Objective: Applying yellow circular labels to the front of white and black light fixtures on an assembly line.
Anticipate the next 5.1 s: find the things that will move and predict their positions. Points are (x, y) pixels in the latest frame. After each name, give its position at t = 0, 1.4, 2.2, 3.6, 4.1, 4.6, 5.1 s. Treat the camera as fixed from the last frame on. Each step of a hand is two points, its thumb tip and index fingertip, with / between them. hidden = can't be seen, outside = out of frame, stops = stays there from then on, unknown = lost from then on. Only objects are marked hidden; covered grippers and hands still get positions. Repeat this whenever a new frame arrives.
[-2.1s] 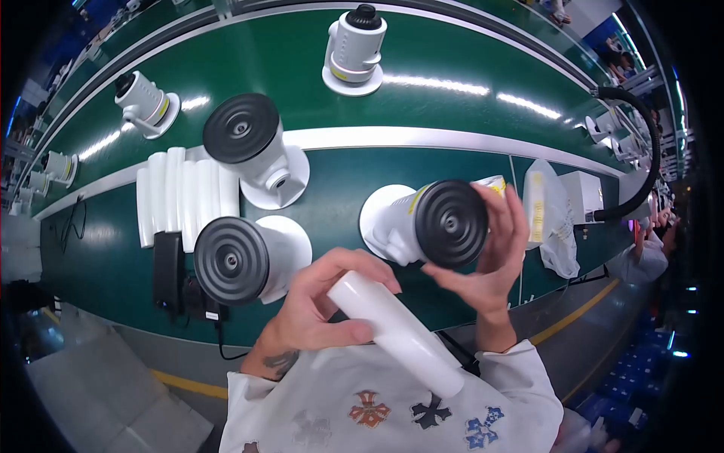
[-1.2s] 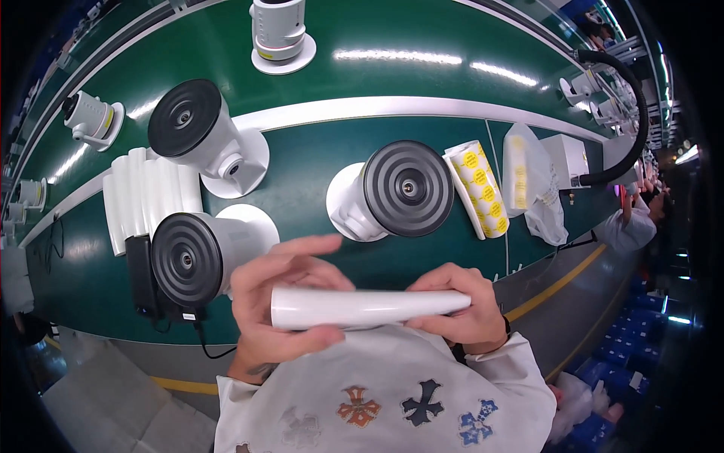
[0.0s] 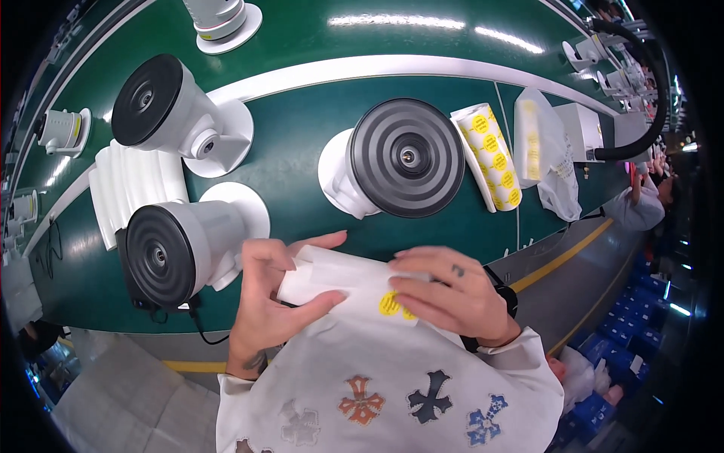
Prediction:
curled white label backing sheet: (351, 285) (324, 264) (336, 257) (368, 262) stops
left hand: (341, 297)/(292, 262) (307, 269)/(291, 239) (328, 273)/(313, 251) (374, 251)/(361, 216) (388, 234)/(383, 189) (386, 236)/(388, 197) (405, 234)/(408, 194)
right hand: (403, 302)/(398, 287) (375, 282)/(368, 264) (393, 270)/(400, 253) (432, 163)/(451, 164) (435, 174)/(452, 171) (436, 177)/(449, 172) (434, 138)/(437, 101)

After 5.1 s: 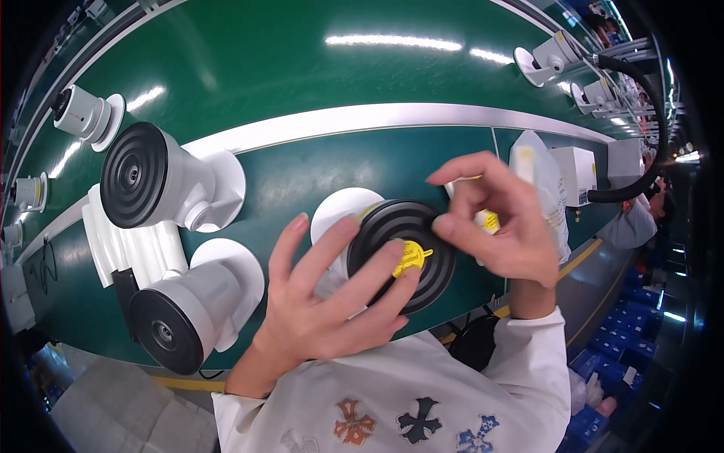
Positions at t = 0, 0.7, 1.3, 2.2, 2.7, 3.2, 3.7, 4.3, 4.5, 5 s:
white and black light fixture: (385, 243) (383, 246) (427, 242) (408, 304) (401, 273) (337, 15) (275, 15) stops
white and black light fixture: (549, 59) (549, 59) (549, 59) (549, 59) (549, 59) (549, 59) (549, 59) (452, 116) (384, 216) (368, 222)
curled white label backing sheet: (362, 329) (362, 329) (362, 329) (362, 329) (362, 329) (355, 315) (346, 319) (360, 342) (363, 377) (361, 352)
left hand: (399, 313)/(404, 278) (412, 295)/(404, 246) (317, 297)/(239, 184) (328, 364)/(320, 214) (306, 312)/(328, 193) (351, 296)/(335, 252) (331, 312)/(301, 270) (315, 330)/(306, 303) (320, 360)/(309, 329) (311, 326)/(288, 297)
right hand: (433, 222)/(440, 182) (421, 223)/(408, 191) (483, 310)/(419, 177) (450, 297)/(396, 259) (477, 297)/(445, 186) outside (494, 32)/(543, 42) (430, 142)/(464, 105) (359, 244)/(391, 192) (477, 254)/(494, 221)

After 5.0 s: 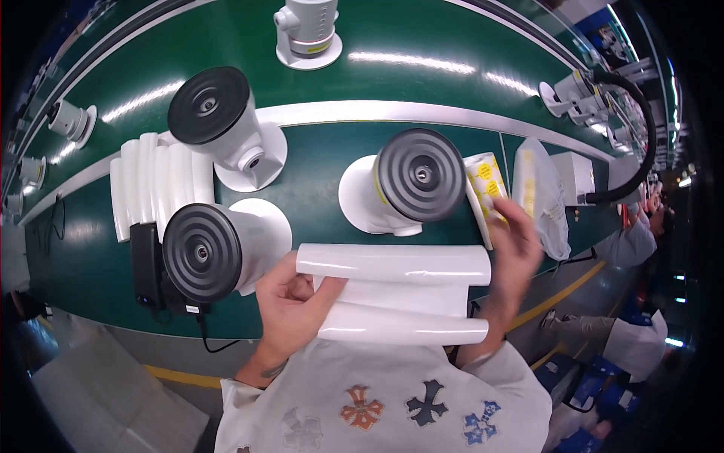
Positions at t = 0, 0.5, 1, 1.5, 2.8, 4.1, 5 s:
curled white label backing sheet: (393, 294) (384, 275) (408, 282) (396, 275) (373, 264) hidden (359, 291)
left hand: (341, 277)/(323, 246) (353, 294)/(315, 218) (402, 334)/(404, 311) (380, 277)/(385, 243) (384, 282)/(364, 261) (400, 232)/(399, 204) (425, 248)/(422, 210)
right hand: (488, 228)/(502, 199) (458, 317)/(461, 289) (437, 324)/(467, 282) (419, 307)/(422, 272) (445, 192)/(458, 182) (435, 178)/(449, 175) (431, 159)/(432, 121)

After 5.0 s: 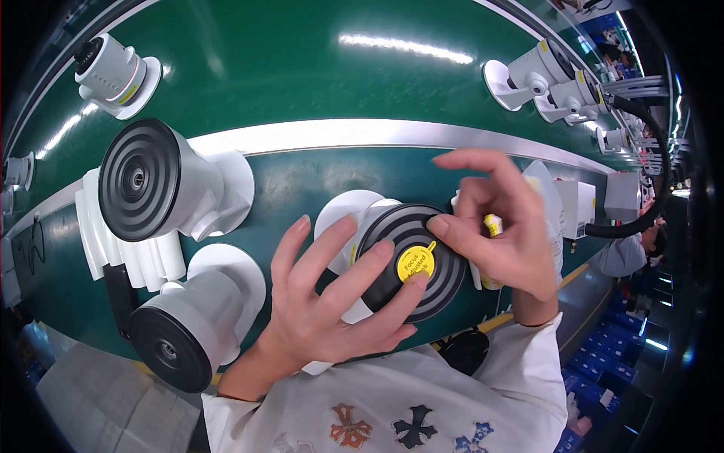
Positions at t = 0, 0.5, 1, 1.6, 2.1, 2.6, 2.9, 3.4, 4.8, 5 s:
white and black light fixture: (393, 251) (394, 252) (386, 250) (469, 299) (435, 313) (445, 305) (405, 289) outside (108, 59) (108, 59)
white and black light fixture: (526, 75) (526, 75) (526, 75) (526, 75) (526, 75) (526, 75) (526, 75) (526, 75) (526, 75) (429, 20)
curled white label backing sheet: (322, 362) (322, 362) (322, 362) (322, 362) (322, 362) (322, 362) (322, 362) (359, 332) (28, 300) (68, 253)
left hand: (412, 331)/(413, 286) (418, 306)/(401, 258) (418, 294)/(414, 261) (319, 272)/(356, 199) (308, 281)/(359, 208) (340, 260)/(367, 204) (280, 207)/(385, 198) (365, 335)/(352, 303) (38, 341)/(36, 320) (57, 259)/(63, 252)
right hand: (430, 226)/(436, 173) (422, 224)/(415, 176) (404, 254)/(395, 167) (535, 336)/(519, 170) (465, 323)/(432, 223) (438, 309)/(429, 213) (437, 288)/(423, 87) outside (427, 67)/(483, 49) (378, 27)/(457, 15)

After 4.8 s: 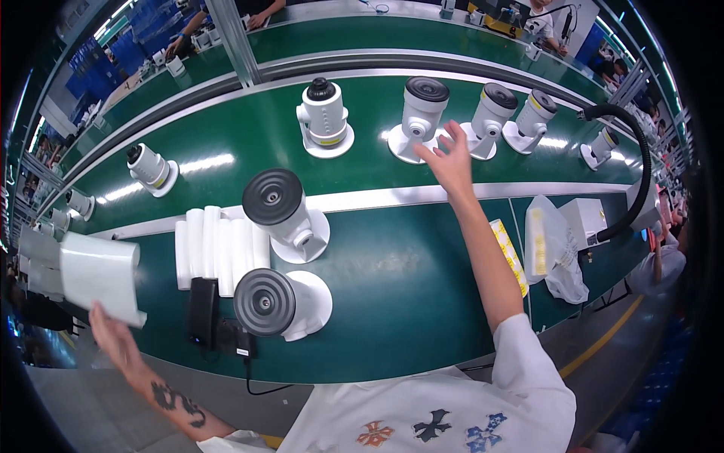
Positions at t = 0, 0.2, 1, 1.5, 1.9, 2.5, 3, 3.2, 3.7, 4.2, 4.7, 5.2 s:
white and black light fixture: (419, 119) (412, 119) (366, 212) (363, 206) stops
white and black light fixture: (489, 120) (489, 120) (489, 120) (453, 118) (509, 144) (522, 181) stops
white and black light fixture: (529, 121) (529, 121) (529, 121) (529, 121) (529, 121) (529, 121) (474, 113) (474, 115) (450, 170) (437, 193) stops
curled white label backing sheet: (102, 275) (146, 271) stops
left hand: (98, 305)/(102, 293) (136, 269)/(142, 268) (191, 428)/(194, 409) outside outside (291, 439)/(338, 445) outside outside (401, 269)/(393, 250) (393, 276)/(388, 275) (421, 301)/(423, 298) (424, 299)/(425, 297)
right hand: (417, 147)/(456, 126) (391, 128)/(441, 106) (356, 253)/(376, 186) (444, 105)/(481, 92) (499, 137)/(530, 124) (519, 179)/(542, 173) (467, 126)/(491, 122) (474, 127)/(489, 130) (437, 201)/(452, 201) (434, 246)/(450, 238) (521, 263)/(527, 254) (530, 254)/(533, 248)

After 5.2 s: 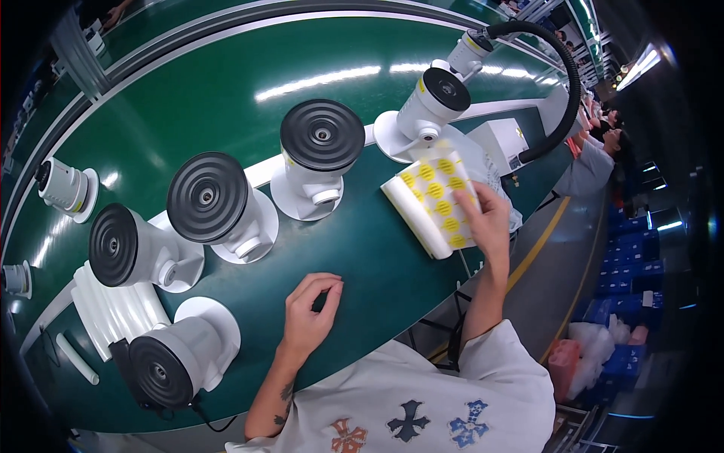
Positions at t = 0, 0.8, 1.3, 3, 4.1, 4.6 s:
white and black light fixture: (183, 354) (183, 354) (183, 354) (183, 354) (183, 354) (231, 364)
curled sheet of yellow labels: (436, 204) (331, 298) (306, 292) (314, 310) (311, 289) hidden
left hand: (339, 285)/(338, 282) (331, 341)/(314, 312) (313, 331)/(288, 306) (320, 321)/(319, 296) (233, 397)/(119, 391) (280, 387)/(185, 344)
right hand: (452, 197)/(454, 188) (377, 294)/(365, 265) (320, 321)/(322, 298) (334, 310)/(328, 298) (360, 317)/(367, 300) (235, 386)/(233, 378)

